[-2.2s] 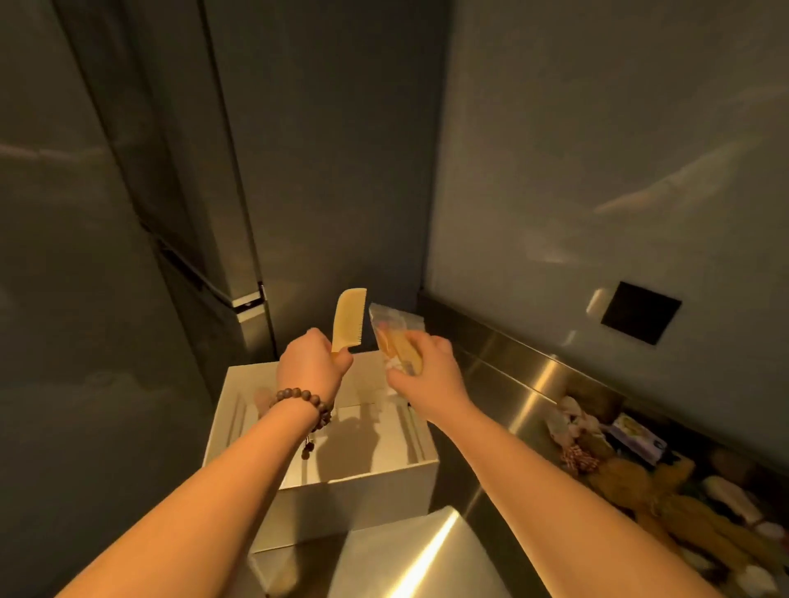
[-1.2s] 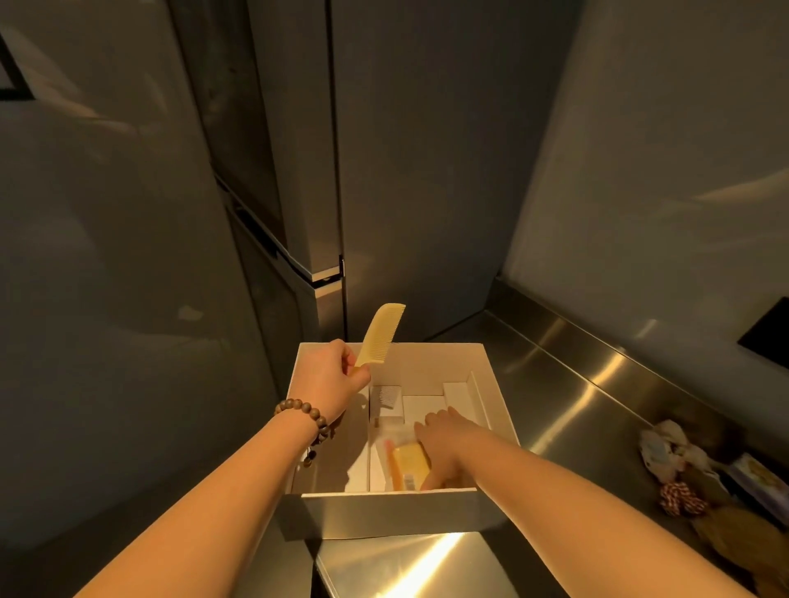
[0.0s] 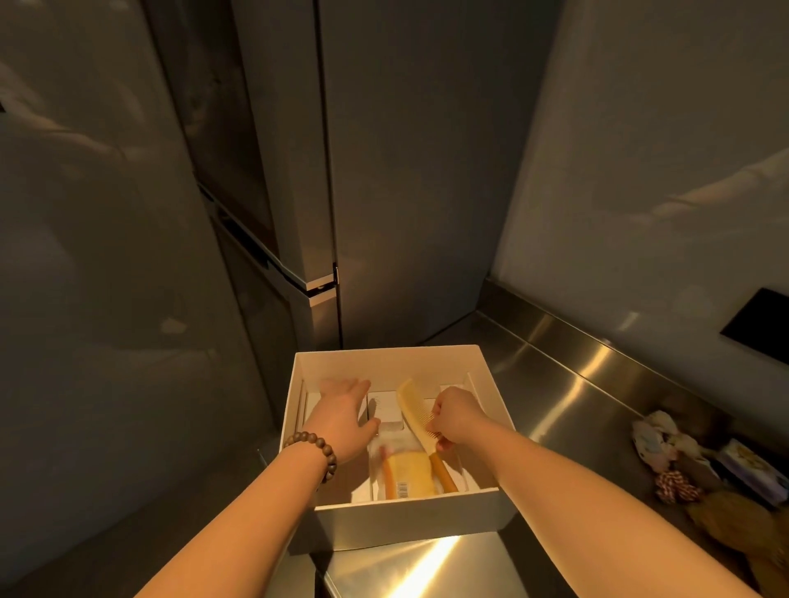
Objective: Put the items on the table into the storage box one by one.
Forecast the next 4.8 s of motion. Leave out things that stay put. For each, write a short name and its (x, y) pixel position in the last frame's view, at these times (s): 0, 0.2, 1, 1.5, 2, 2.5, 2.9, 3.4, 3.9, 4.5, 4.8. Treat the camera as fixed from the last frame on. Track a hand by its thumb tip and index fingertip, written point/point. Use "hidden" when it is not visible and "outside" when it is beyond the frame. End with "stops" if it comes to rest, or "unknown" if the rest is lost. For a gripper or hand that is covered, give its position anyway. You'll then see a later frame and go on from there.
yellow comb: (422, 429) (423, 430) (437, 437) (445, 441) (445, 441) (445, 441) (445, 441) hidden hidden hidden hidden
brown teddy bear: (752, 536) (752, 536) (752, 536) (752, 536) (694, 533) (703, 514) (604, 384) (398, 392) (419, 444) (430, 436) (430, 436)
small clear bottle with white cap: outside outside outside outside outside outside outside (531, 367) (491, 369) (474, 357) (465, 371)
left hand: (378, 413)/(369, 373) (379, 416)/(370, 374) (446, 399)/(428, 356) (696, 496)/(669, 430) (766, 562)/(765, 499) (762, 518)/(782, 481) (623, 376)/(630, 338) (368, 362)/(383, 332) (429, 428)/(419, 379) (476, 366)/(472, 348) (462, 369)/(460, 363)
right hand: (429, 424)/(432, 415) (414, 424)/(418, 392) (466, 411)/(469, 370) (761, 532)/(755, 486) outside outside outside (528, 362)/(533, 320) (484, 369)/(486, 340) (473, 359)/(471, 328) (507, 363)/(506, 336)

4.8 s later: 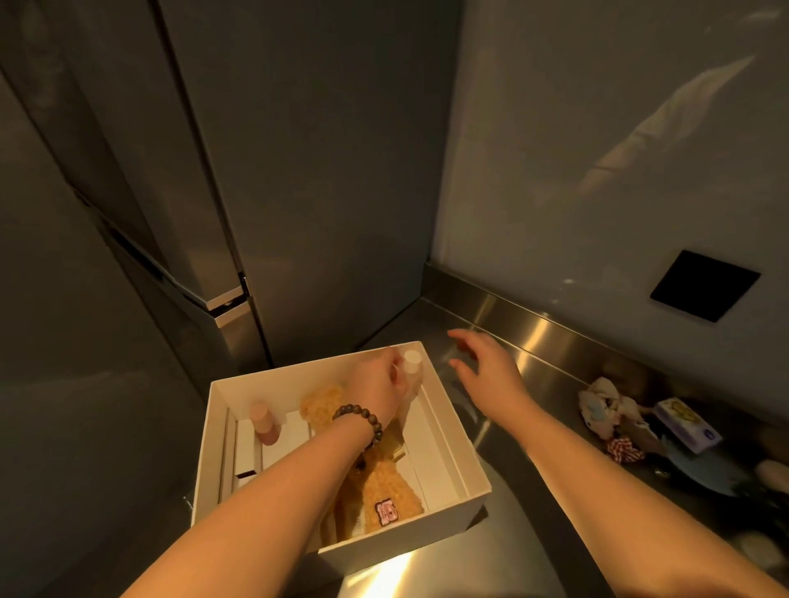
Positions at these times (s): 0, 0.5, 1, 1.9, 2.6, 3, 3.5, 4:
bunch of fabric scrunchies: (614, 420) (614, 420) (614, 420) (624, 411) (579, 353) (351, 405) (398, 482) (433, 464)
purple tissue pack: (687, 424) (687, 424) (687, 424) (675, 419) (634, 379) (440, 359) (431, 367) (455, 356)
left hand: (407, 369)/(404, 363) (409, 365)/(403, 373) (504, 341)/(488, 323) (651, 470)/(636, 407) (563, 378)/(554, 337) (355, 417)/(348, 376) (394, 486)/(392, 409) (435, 481)/(401, 464)
right hand: (451, 358)/(448, 329) (483, 411)/(481, 385) (577, 455)/(575, 420) (672, 428)/(678, 401) (630, 398)/(638, 357) (430, 381)/(443, 332) (421, 388)/(432, 343) (447, 376)/(459, 333)

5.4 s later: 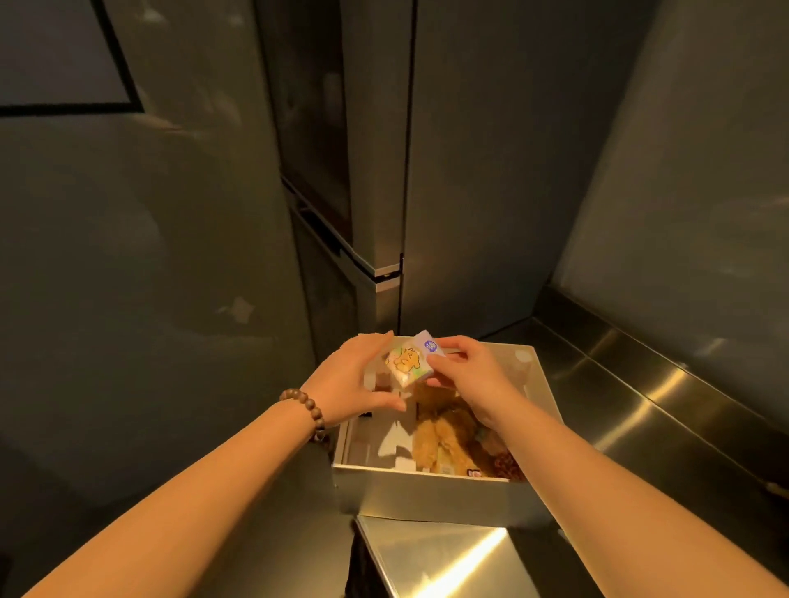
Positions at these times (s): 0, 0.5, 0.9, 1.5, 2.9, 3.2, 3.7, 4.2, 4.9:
purple tissue pack: (413, 359) (382, 420) (379, 424) (381, 403) hidden hidden (381, 409) stops
small jar with pale lid: hidden hidden hidden hidden hidden hidden (724, 442) (425, 371) hidden
lilac round case: hidden hidden hidden hidden outside outside (758, 499) (510, 386) (492, 380)
left hand: (408, 398)/(395, 328) (369, 411)/(356, 358) (371, 410)/(356, 361) (374, 413)/(357, 357) outside outside (736, 461)/(732, 413) (424, 380)/(440, 353) (426, 394)/(424, 386)
right hand: (426, 355)/(432, 340) (373, 389)/(382, 390) (375, 402)/(382, 394) (366, 418)/(377, 378) outside outside (730, 511)/(758, 480) (494, 395)/(511, 365) (477, 390)/(489, 359)

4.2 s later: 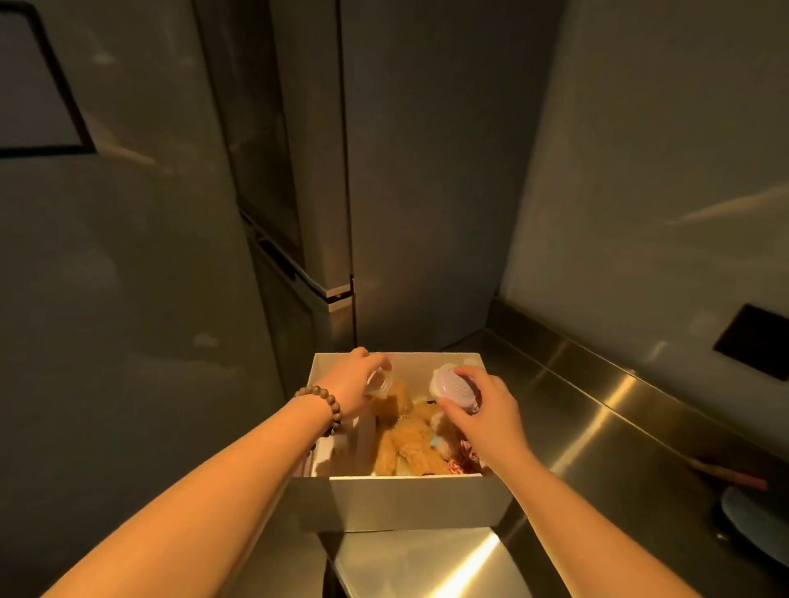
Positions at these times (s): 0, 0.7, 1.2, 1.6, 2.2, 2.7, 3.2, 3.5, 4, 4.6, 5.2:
small jar with pale lid: (378, 382) hidden hidden hidden (360, 407) stops
lilac round case: (454, 388) (441, 386) (422, 399) (430, 404) stops
green keychain with black strap: outside outside outside outside outside outside outside outside (774, 463) (438, 340) (344, 438)
pink oval case: outside outside outside outside outside outside outside outside outside (520, 369) (417, 377)
left hand: (378, 391)/(391, 365) (383, 406)/(382, 399) (387, 407)/(397, 376) (406, 406)/(405, 371) (698, 493)/(688, 438) outside outside outside (764, 445)/(769, 425) (439, 319)/(432, 309) (346, 426)/(353, 410)
right hand: (439, 398)/(452, 368) (428, 396)/(438, 367) (416, 412)/(413, 387) (427, 400)/(427, 370) outside outside outside outside outside (516, 387)/(537, 349) (412, 391)/(425, 357)

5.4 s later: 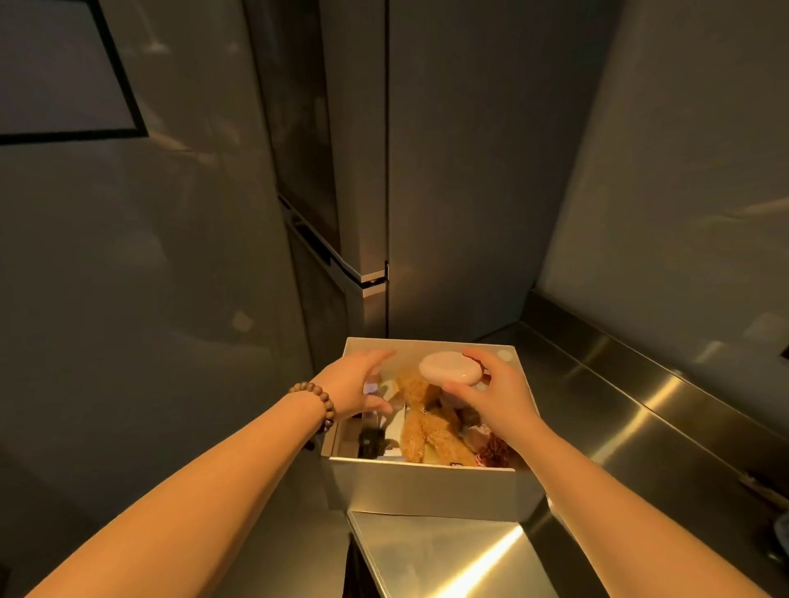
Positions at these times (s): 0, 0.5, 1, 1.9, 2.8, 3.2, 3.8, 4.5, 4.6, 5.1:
pink oval case: (450, 369) (462, 357) (459, 378) hidden (464, 382) stops
blue hairbrush: outside outside outside outside outside outside outside (711, 437) (636, 403) (419, 432)
black round compact: (785, 552) (785, 552) (785, 552) (785, 552) hidden hidden outside (610, 379) (539, 358) (354, 339)
left hand: (394, 403)/(395, 348) (459, 369)/(451, 338) (465, 385)/(457, 357) (511, 378)/(504, 342) outside outside outside (625, 403)/(598, 355) (556, 379)/(533, 337) (372, 358)/(352, 316)
right hand: (445, 382)/(459, 347) (467, 375)/(470, 335) (480, 379)/(473, 358) (518, 377)/(524, 335) outside outside outside (758, 492)/(768, 473) (679, 452)/(684, 436) (451, 431)/(443, 411)

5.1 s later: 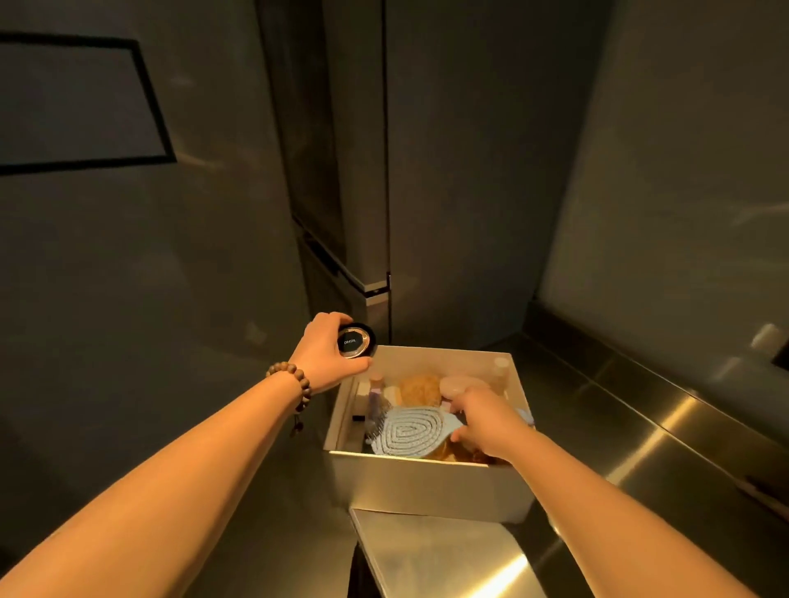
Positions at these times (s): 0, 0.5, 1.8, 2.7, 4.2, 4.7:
blue hairbrush: (417, 432) (397, 451) (403, 451) stops
black round compact: (355, 342) (362, 361) (391, 416) (396, 412) stops
slim tube with pink cap: (764, 498) (764, 498) (764, 498) (764, 498) (689, 407) (405, 348)
small red packet: outside outside outside outside (761, 491) (514, 374)
left hand: (372, 360)/(355, 321) (379, 382)/(366, 339) (368, 397)/(357, 343) (660, 451)/(650, 401) (711, 406)/(689, 412) (411, 345)/(415, 334)
right hand: (446, 431)/(440, 412) (435, 452)/(427, 444) (415, 420)/(376, 407) (689, 498)/(691, 455) (751, 505)/(756, 476) (512, 387)/(513, 356)

